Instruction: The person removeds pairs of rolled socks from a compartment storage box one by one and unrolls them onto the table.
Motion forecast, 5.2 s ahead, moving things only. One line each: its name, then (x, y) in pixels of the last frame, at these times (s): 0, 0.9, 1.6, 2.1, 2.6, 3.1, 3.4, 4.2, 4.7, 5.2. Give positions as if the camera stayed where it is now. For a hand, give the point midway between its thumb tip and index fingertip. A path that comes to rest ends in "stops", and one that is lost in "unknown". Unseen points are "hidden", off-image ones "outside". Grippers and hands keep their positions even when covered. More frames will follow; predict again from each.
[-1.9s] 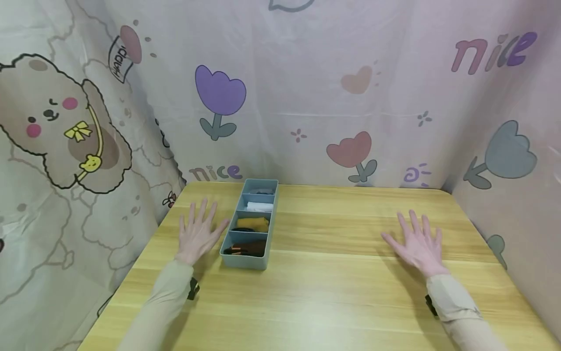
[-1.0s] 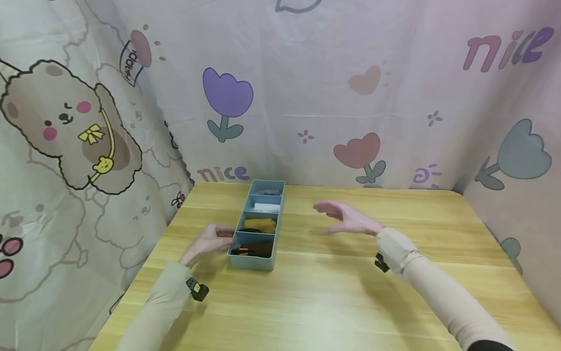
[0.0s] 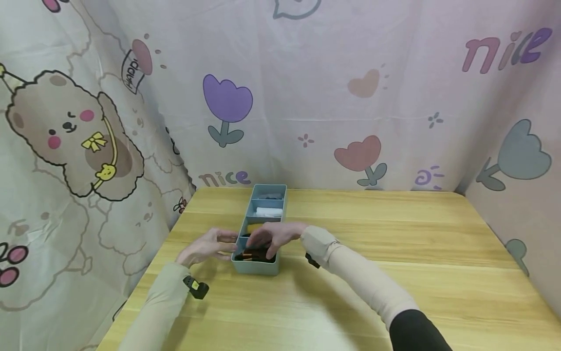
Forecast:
brown sock with orange toe stripe: (256, 254) (254, 254) (257, 242) (301, 230) (329, 239) (332, 238) (332, 237) (334, 248) stops
left hand: (231, 245) (231, 244) (231, 242) (229, 241) (289, 229) (315, 233) (318, 233) (316, 237) (318, 248) (317, 250)
right hand: (250, 256) (244, 262) (250, 242) (294, 230) (323, 237) (327, 236) (329, 236) (336, 238) stops

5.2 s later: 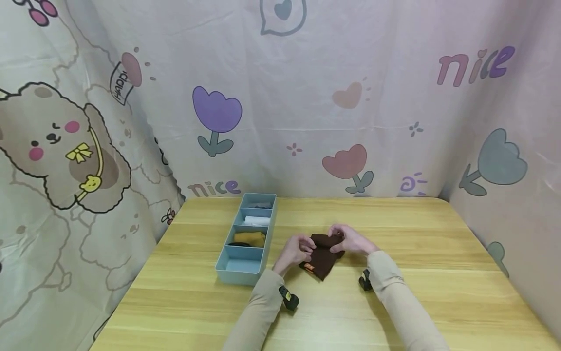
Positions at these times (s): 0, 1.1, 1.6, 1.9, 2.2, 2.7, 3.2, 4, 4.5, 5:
right hand: (326, 247) (321, 233) (322, 231) (321, 226) (319, 229) (322, 220) (319, 221) (321, 218) (320, 214) (324, 216)

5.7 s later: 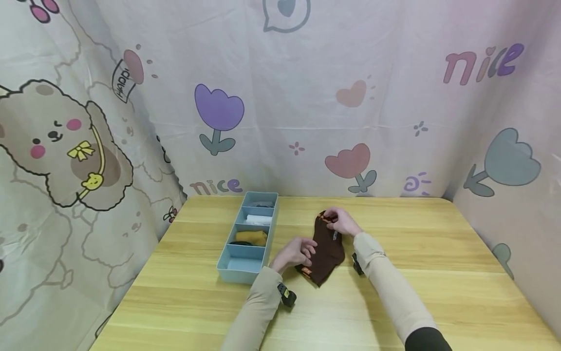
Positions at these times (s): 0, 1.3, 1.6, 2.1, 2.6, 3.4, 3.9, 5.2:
brown sock with orange toe stripe: (328, 248) (327, 240) (329, 239) (330, 239) (332, 238) (330, 237) (334, 229) (353, 223)
left hand: (309, 259) (301, 240) (300, 233) (297, 227) (296, 220) (299, 218) (302, 212) (329, 218)
right hand: (321, 223) (348, 232) (352, 238) (355, 248) (353, 253) (354, 251) (363, 240) (383, 231)

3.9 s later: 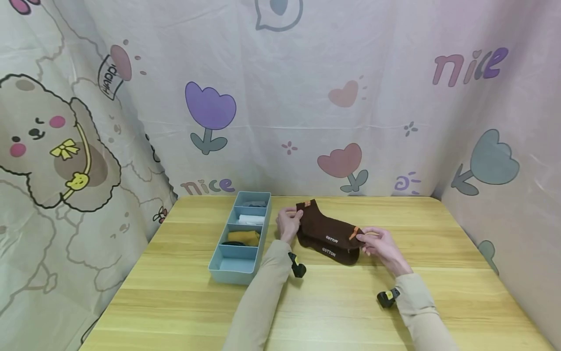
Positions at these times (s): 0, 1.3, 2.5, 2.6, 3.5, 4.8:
brown sock with orange toe stripe: (326, 228) (345, 222) (350, 220) (350, 220) (359, 219) (377, 218)
brown sock with orange toe stripe: (325, 249) (325, 249) (331, 241) (333, 241) (342, 238) (355, 231)
left hand: (294, 212) (322, 218) (327, 221) (328, 221) (335, 219) (352, 220)
right hand: (355, 239) (374, 230) (348, 244) (348, 243) (356, 244) (374, 241)

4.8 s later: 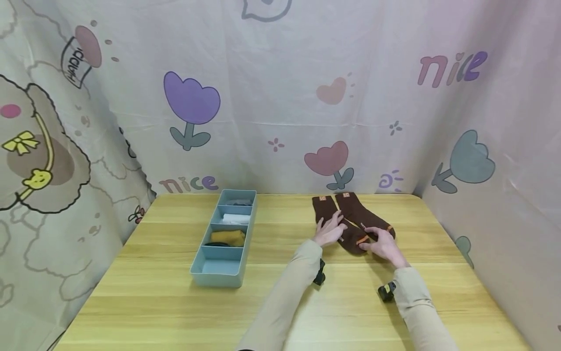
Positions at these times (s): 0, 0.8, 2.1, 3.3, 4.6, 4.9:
mustard socks with striped cuffs: (227, 238) (227, 238) (227, 238) (227, 238) (217, 244) (215, 241)
left hand: (338, 218) (330, 215) (222, 214) (195, 251) (192, 253) (188, 253)
right hand: (360, 240) (357, 236) (313, 228) (220, 240) (208, 250) (203, 246)

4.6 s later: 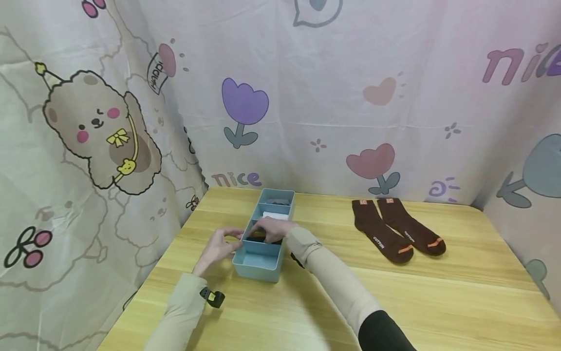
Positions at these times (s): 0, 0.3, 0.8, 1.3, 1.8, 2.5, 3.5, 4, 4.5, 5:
mustard socks with striped cuffs: (258, 235) (256, 232) (276, 224) (304, 239) (313, 244) (317, 245) (320, 250) stops
left hand: (236, 240) (233, 240) (227, 241) (250, 232) (302, 244) (304, 240) (310, 257) stops
right hand: (250, 240) (246, 235) (264, 225) (298, 238) (306, 244) (317, 245) (317, 247) (318, 243) (318, 235) (315, 235)

